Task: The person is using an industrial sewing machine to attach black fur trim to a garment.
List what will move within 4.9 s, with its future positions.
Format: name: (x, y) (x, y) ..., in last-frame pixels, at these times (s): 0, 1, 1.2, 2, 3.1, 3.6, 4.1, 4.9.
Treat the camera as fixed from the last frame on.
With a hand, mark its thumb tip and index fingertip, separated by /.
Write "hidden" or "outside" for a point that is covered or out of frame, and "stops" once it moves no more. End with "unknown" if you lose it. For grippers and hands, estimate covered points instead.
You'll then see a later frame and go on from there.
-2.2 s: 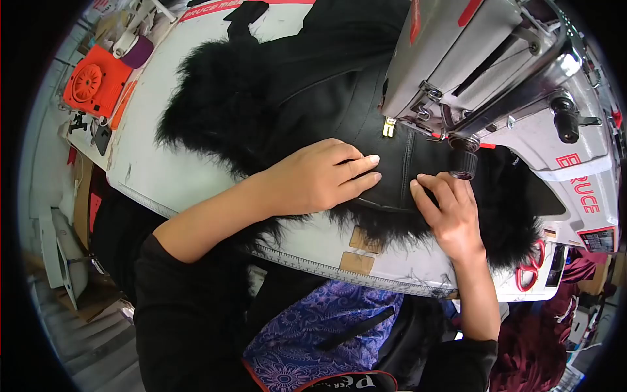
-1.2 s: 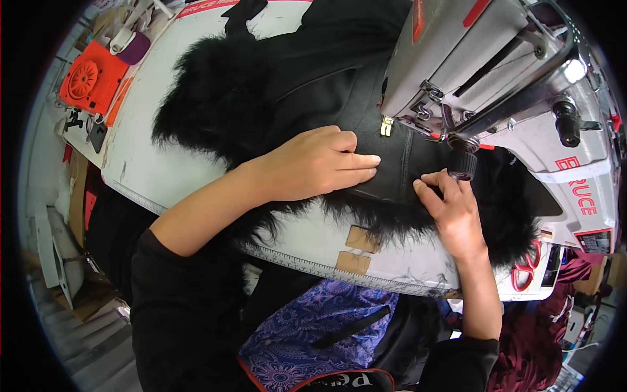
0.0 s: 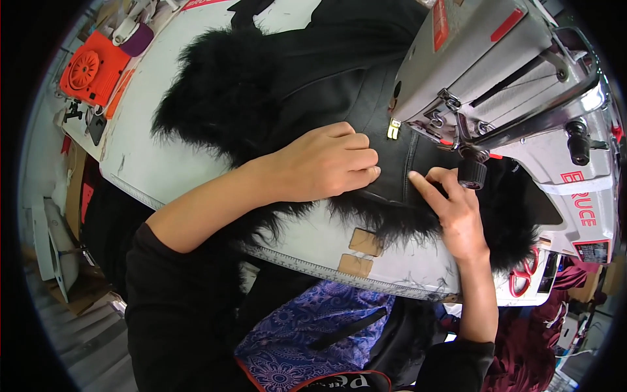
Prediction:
black fur-trimmed garment: (342, 112) (344, 81) (345, 81) (344, 81) (350, 94) (354, 90) (355, 87) (357, 92)
left hand: (357, 179)/(374, 170) (362, 140)/(385, 135) (362, 141)/(385, 136) (362, 144)/(385, 139) (357, 153)/(374, 149) (366, 148)/(373, 146) (365, 148)/(385, 137) (361, 148)/(381, 139)
right hand: (430, 202)/(418, 174) (430, 165)/(410, 138) (431, 168)/(409, 139) (433, 167)/(408, 139) (443, 178)/(426, 156) (453, 171)/(438, 154) (452, 177)/(457, 179) (407, 195)/(400, 144)

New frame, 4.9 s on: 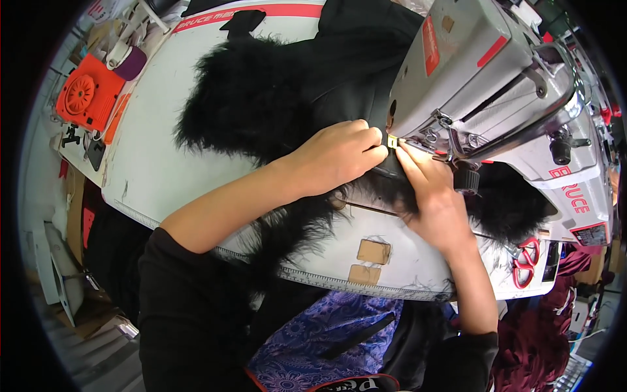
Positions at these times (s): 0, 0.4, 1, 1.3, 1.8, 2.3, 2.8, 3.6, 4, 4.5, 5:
black fur-trimmed garment: (353, 108) (353, 109) (354, 109) (355, 107) (357, 104) (355, 105) (352, 103) (362, 107) (359, 114) (359, 95) (362, 109)
left hand: (361, 162)/(379, 151) (354, 162)/(373, 155) (357, 166)/(371, 155) (360, 165)/(373, 155) (363, 163)/(382, 152) (356, 159)/(383, 146) (363, 157)/(380, 147) (357, 166)/(380, 163) (344, 171)/(359, 163) (364, 159)/(364, 139) (350, 166)/(370, 162)
right hand: (408, 203)/(398, 155) (449, 194)/(418, 164) (452, 183)/(427, 163) (447, 177)/(439, 164) (447, 173)/(446, 160) (446, 172)/(448, 156) (452, 176)/(440, 151) (437, 178)/(416, 159) (436, 178)/(423, 164) (453, 178)/(430, 154) (449, 176)/(428, 158)

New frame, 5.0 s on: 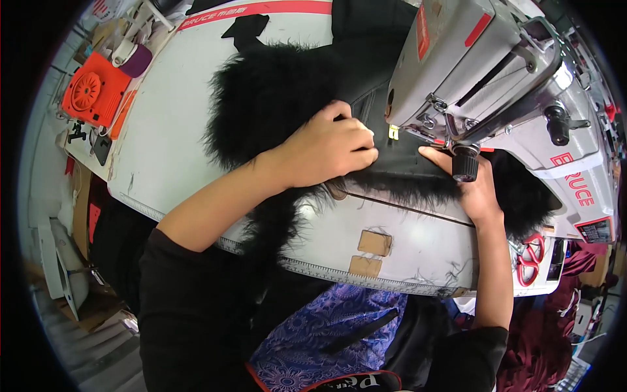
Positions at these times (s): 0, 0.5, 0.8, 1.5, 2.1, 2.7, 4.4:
left hand: (352, 159)/(372, 154) (360, 159)/(376, 151) (365, 156)/(386, 148) (365, 154)/(383, 146) (367, 153)/(386, 145) (363, 168)/(384, 157) (354, 165)/(380, 156)
right hand: (453, 170)/(431, 152) (454, 183)/(450, 173) (462, 183)/(455, 170) (463, 182)/(461, 173) (458, 174)/(450, 161) (459, 178)/(450, 164) (434, 178)/(419, 157)

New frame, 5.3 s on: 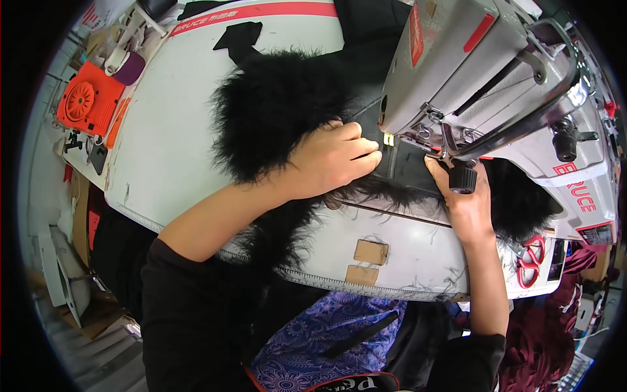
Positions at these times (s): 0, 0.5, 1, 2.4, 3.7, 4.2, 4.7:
left hand: (357, 168)/(375, 155) (356, 169)/(376, 156) (355, 173)/(374, 162) (366, 176)/(385, 172) (350, 180)/(358, 171) (344, 174)/(362, 166) (347, 178)/(363, 168)
right hand: (446, 176)/(435, 157) (429, 180)/(411, 151) (432, 184)/(409, 154) (408, 183)/(395, 165) (433, 181)/(422, 167) (429, 182)/(426, 168) (433, 177)/(428, 162)

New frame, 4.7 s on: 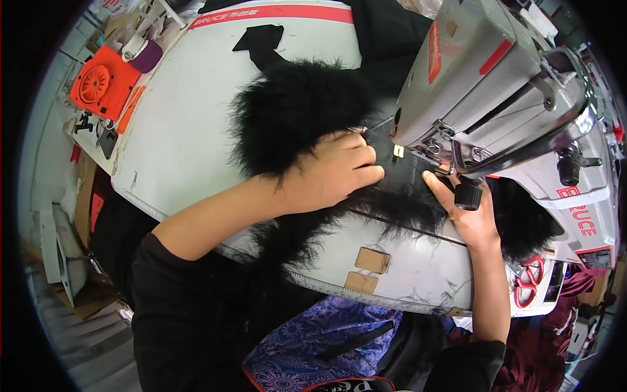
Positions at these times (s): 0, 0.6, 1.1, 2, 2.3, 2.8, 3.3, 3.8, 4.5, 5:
black fur-trimmed garment: (378, 130) (375, 133) (378, 132) (385, 123) (385, 121) (386, 119) (382, 134) (383, 127) (371, 142) (374, 131)
left hand: (355, 186)/(371, 177) (348, 182)/(364, 176) (347, 179)/(375, 168) (363, 167)/(389, 160) (365, 166)/(389, 157) (368, 163)/(391, 155) (370, 187)/(396, 177) (372, 184)/(395, 180) (341, 189)/(353, 179) (358, 153)/(368, 137)
right hand: (439, 191)/(436, 176) (437, 193)/(418, 180) (436, 192)/(432, 176) (454, 189)/(446, 177) (455, 190)/(441, 174) (448, 185)/(448, 170) (447, 194)/(454, 182) (457, 220)/(437, 194) (426, 210)/(417, 197) (431, 188)/(434, 170)

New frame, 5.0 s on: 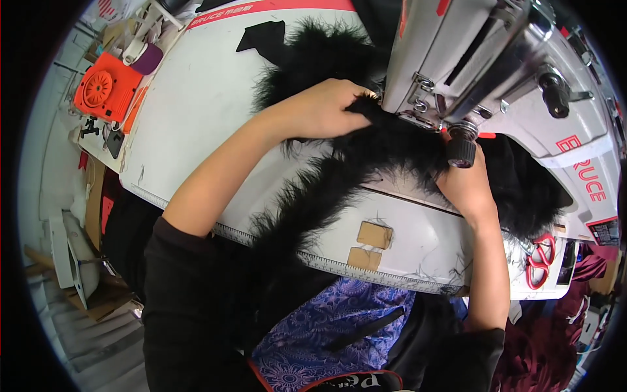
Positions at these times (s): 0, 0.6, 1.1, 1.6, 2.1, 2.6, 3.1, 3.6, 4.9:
black fur-trimmed garment: (374, 110) (369, 129) (371, 109) (372, 108) (370, 106) (372, 115) (371, 109) (374, 116) (376, 118)
left hand: (359, 131)/(369, 116) (238, 115)/(260, 106) (364, 153)/(384, 141) (380, 154)/(384, 144) (378, 154)/(398, 139) (361, 164)/(373, 151) (371, 155)/(381, 146) (370, 166)/(383, 151) (357, 168)/(379, 154)
right hand: (436, 164)/(437, 146) (416, 182)/(409, 162) (424, 173)/(415, 153) (432, 174)/(417, 152) (436, 176)/(415, 147) (422, 178)/(417, 163) (426, 178)/(414, 155) (433, 182)/(424, 159) (445, 176)/(432, 155)

